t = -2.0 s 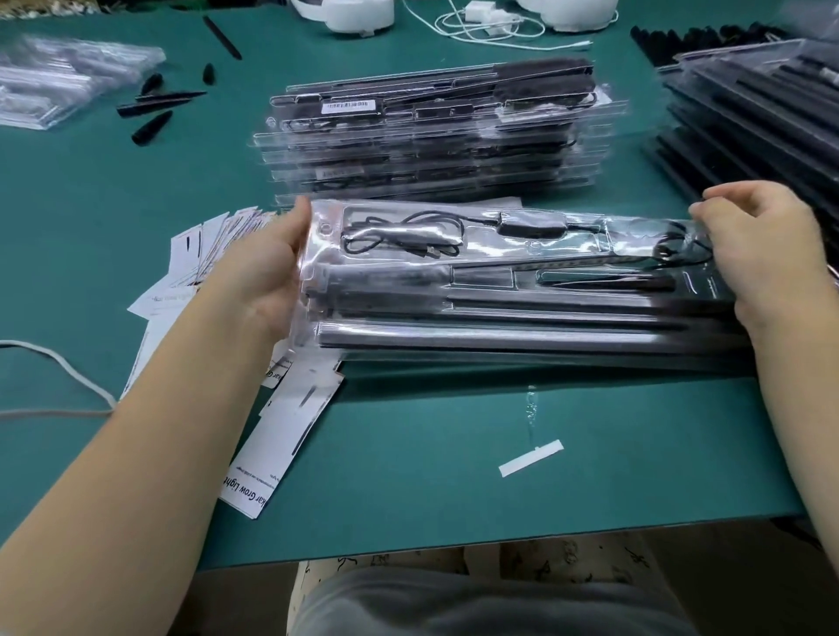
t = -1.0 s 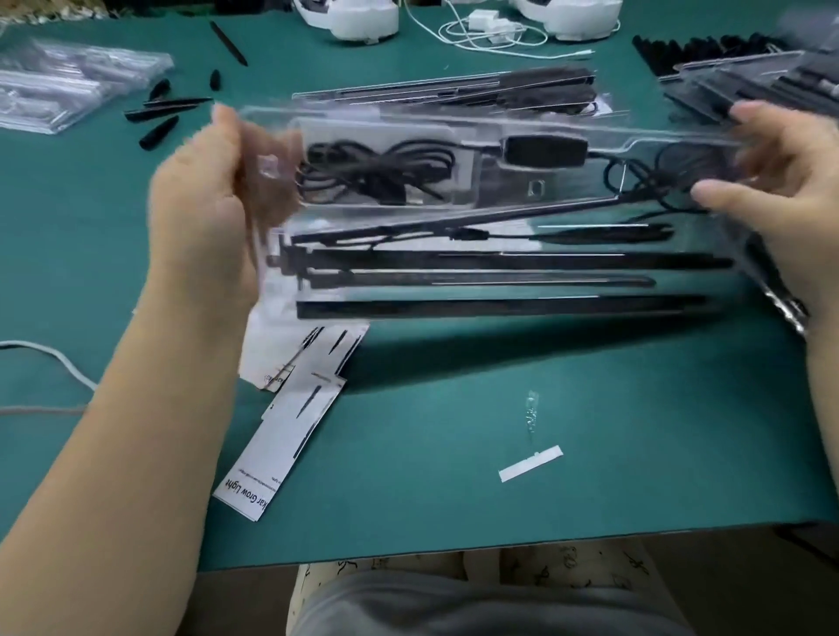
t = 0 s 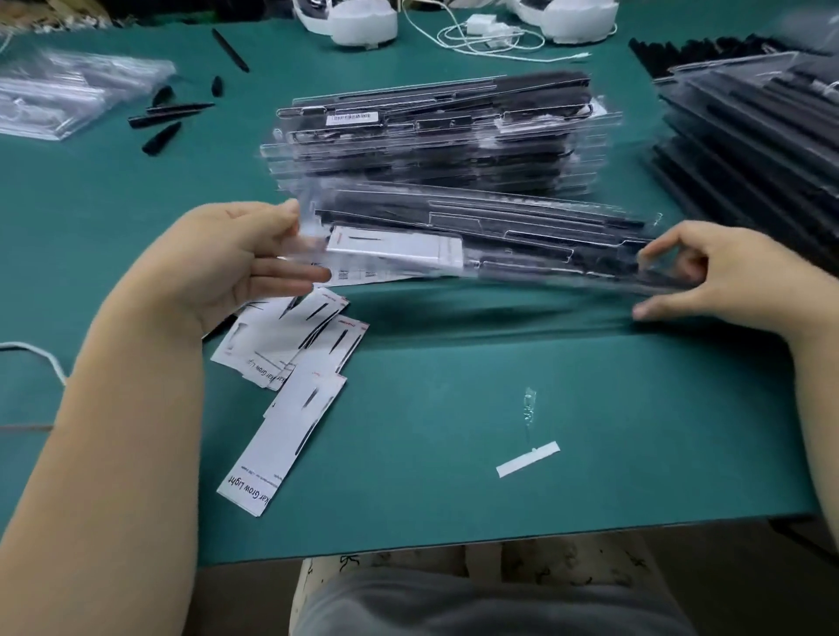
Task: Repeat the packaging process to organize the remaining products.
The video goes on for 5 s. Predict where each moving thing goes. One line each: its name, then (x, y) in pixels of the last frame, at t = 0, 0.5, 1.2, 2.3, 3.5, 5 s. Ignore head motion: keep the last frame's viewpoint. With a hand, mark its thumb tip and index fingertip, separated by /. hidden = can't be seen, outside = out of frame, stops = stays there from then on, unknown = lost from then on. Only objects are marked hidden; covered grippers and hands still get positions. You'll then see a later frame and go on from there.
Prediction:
clear blister pack with grow light and paper insert: (485, 244) (487, 258) (530, 295) (521, 296) (488, 274) (497, 307)
left hand: (304, 207)/(302, 232) (309, 266)/(319, 278) (318, 268)/(339, 282) (311, 286)/(323, 305) (321, 269)/(311, 277) (434, 290)/(426, 234)
right hand: (634, 321)/(643, 268) (629, 279)/(633, 271) (334, 328)/(323, 291) (317, 307)/(341, 316) (447, 255)/(454, 214) (443, 238)/(430, 231)

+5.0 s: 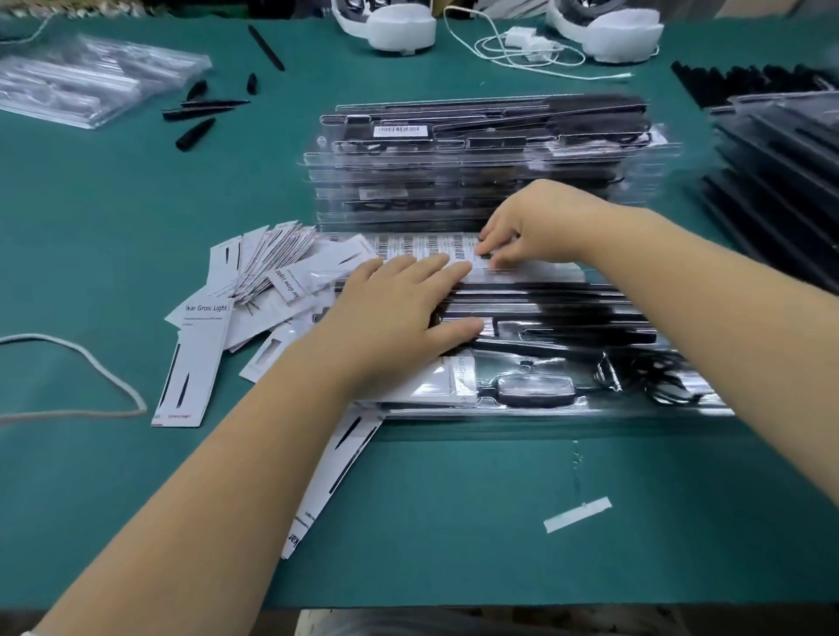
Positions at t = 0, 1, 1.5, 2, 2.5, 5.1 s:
clear blister pack with grow light and paper insert: (551, 344) (547, 345) (547, 345) (547, 345) (547, 345) (470, 336)
white barcode sticker: (480, 249) (479, 250) (482, 225) (457, 204) (491, 248) (682, 257)
left hand: (481, 319)/(471, 256) (482, 318)/(475, 255) (490, 319)/(451, 274) (470, 248)/(435, 189) (459, 254)/(449, 248) (358, 255)/(379, 253)
right hand: (482, 259)/(468, 250) (475, 255)/(473, 255) (497, 206)/(499, 217) (479, 211)/(485, 226) (516, 231)/(521, 249) (687, 353)/(708, 282)

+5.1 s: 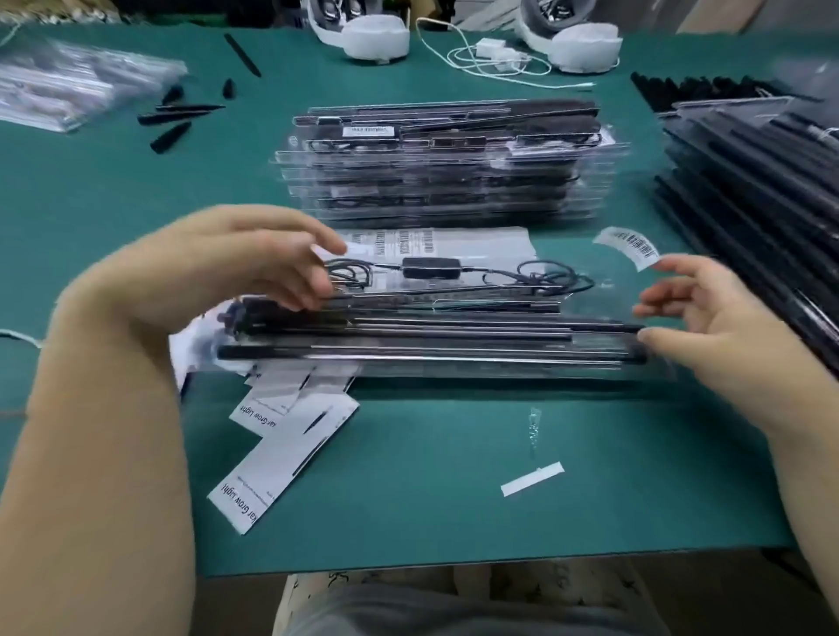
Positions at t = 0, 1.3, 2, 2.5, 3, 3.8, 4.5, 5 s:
clear blister pack with grow light and paper insert: (433, 319) (427, 319) (427, 319) (427, 319) (427, 319) (445, 297) (521, 173) (452, 100)
white barcode sticker: (628, 245) (533, 275) (521, 276) (526, 277) (530, 278) (549, 251) (426, 158) (311, 71)
left hand: (320, 238)/(344, 240) (538, 302)/(527, 258) (531, 307)/(524, 277) (501, 296)/(484, 297) (506, 287)/(488, 241) (536, 237)/(488, 237) (361, 78)/(369, 101) (289, 81)/(312, 109)
right hand: (636, 334)/(648, 265) (553, 257)/(590, 280) (518, 269)/(573, 288) (513, 299)/(500, 248) (548, 279)/(572, 249) (601, 224)/(615, 206) (625, 214)/(548, 265) (618, 139)/(641, 142)

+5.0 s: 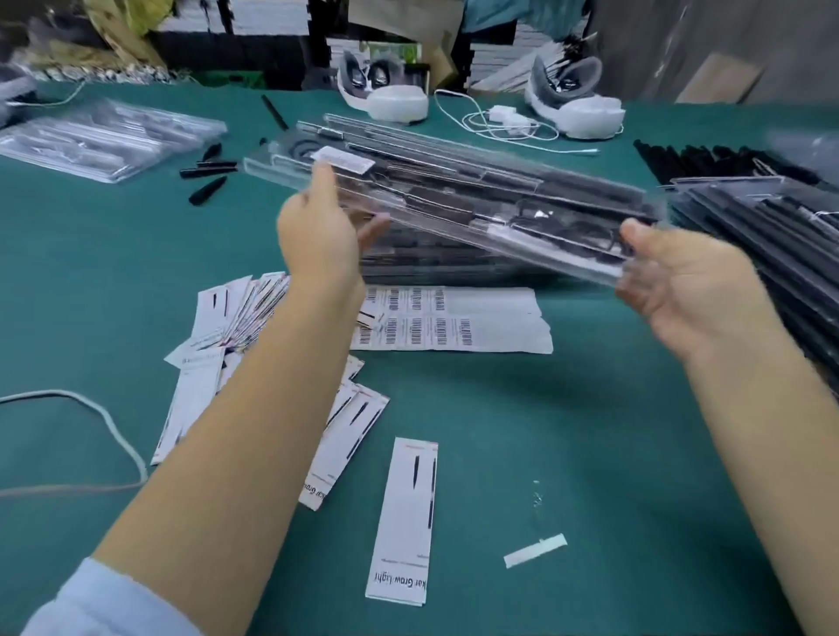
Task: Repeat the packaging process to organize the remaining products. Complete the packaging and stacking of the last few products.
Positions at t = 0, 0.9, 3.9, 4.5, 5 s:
open clear blister tray with grow light: (780, 229) (780, 229) (546, 292) (494, 334) (541, 341)
white barcode sticker: (342, 160) (382, 187) stops
black USB cable: hidden hidden (537, 494) (327, 458) (350, 430)
left hand: (322, 165)/(340, 188) (302, 207)/(295, 221) (429, 313)/(451, 322) (316, 328)/(328, 294) (353, 299)/(362, 270)
right hand: (616, 224)/(638, 228) (660, 178)/(638, 207) (584, 321)/(580, 329) (693, 345)/(696, 344) (489, 409)/(490, 344)

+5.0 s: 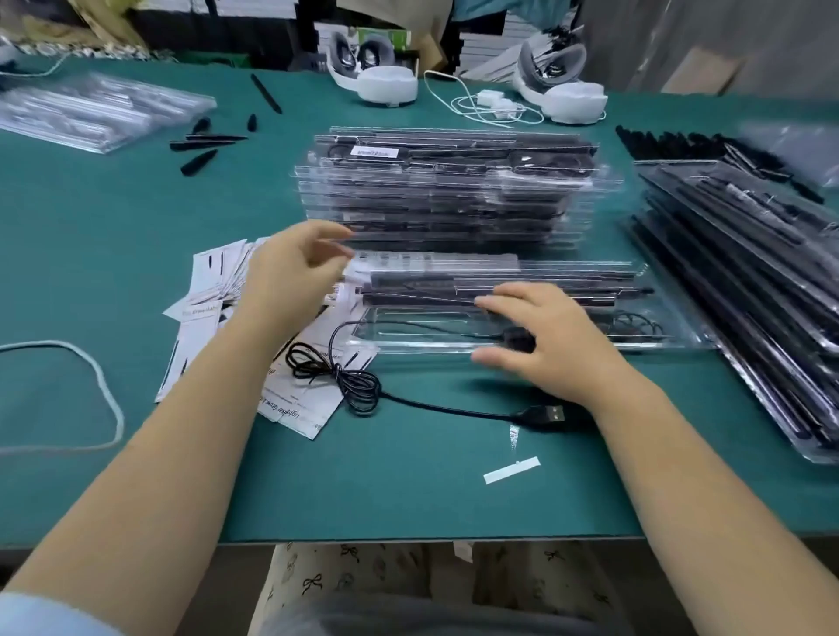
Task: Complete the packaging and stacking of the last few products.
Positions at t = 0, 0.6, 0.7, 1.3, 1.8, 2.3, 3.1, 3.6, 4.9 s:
black USB cable: (343, 378) (344, 382) (343, 384) (438, 393) (435, 271) (378, 247) (387, 262) (394, 253) (506, 279)
small white paper strip: (511, 469) (511, 469) (511, 469) (511, 469) (511, 469) (507, 423) (522, 376) stops
left hand: (346, 254)/(355, 227) (363, 320)/(325, 340) (363, 328)/(309, 346) (451, 335)/(450, 361) (433, 229)/(463, 225) (411, 229)/(431, 224) (410, 265)/(420, 262) (426, 244)/(430, 231) (518, 258)/(536, 294)
right hand: (473, 353)/(475, 300) (485, 320)/(485, 311) (481, 320)/(483, 308) (477, 326)/(475, 306) (497, 308)/(495, 290) (513, 415)/(515, 408) (513, 311)/(512, 322) (472, 325)/(462, 305) (489, 284)/(502, 265)

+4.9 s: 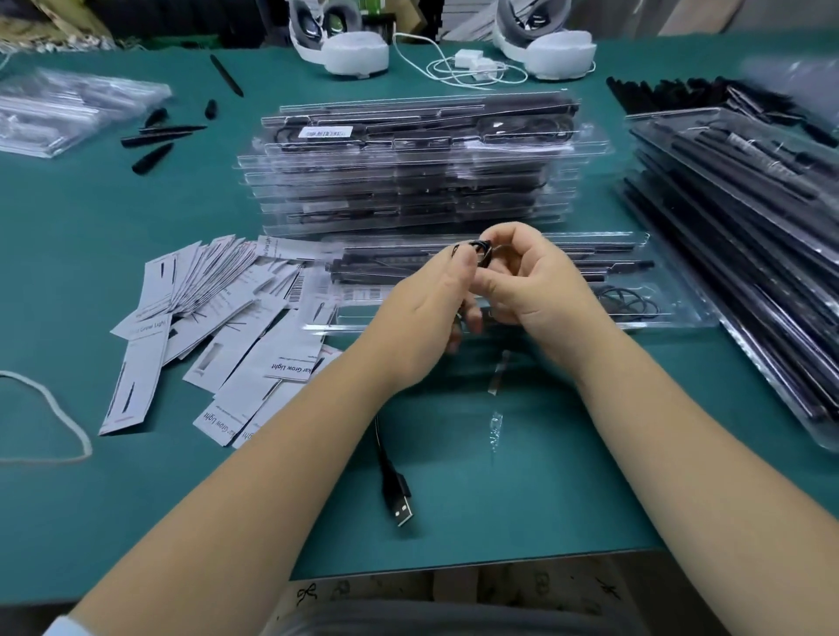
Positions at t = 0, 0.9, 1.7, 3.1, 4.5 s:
black USB cable: (472, 269) (496, 281) (507, 299) (502, 318) (423, 362)
left hand: (479, 246)/(505, 286) (469, 297)/(470, 306) (459, 329)/(454, 330) (453, 281)/(479, 286) (393, 276)/(399, 283)
right hand: (454, 276)/(471, 252) (486, 251)/(467, 239) (498, 223)/(499, 249) (458, 240)/(494, 279) (377, 308)/(393, 320)

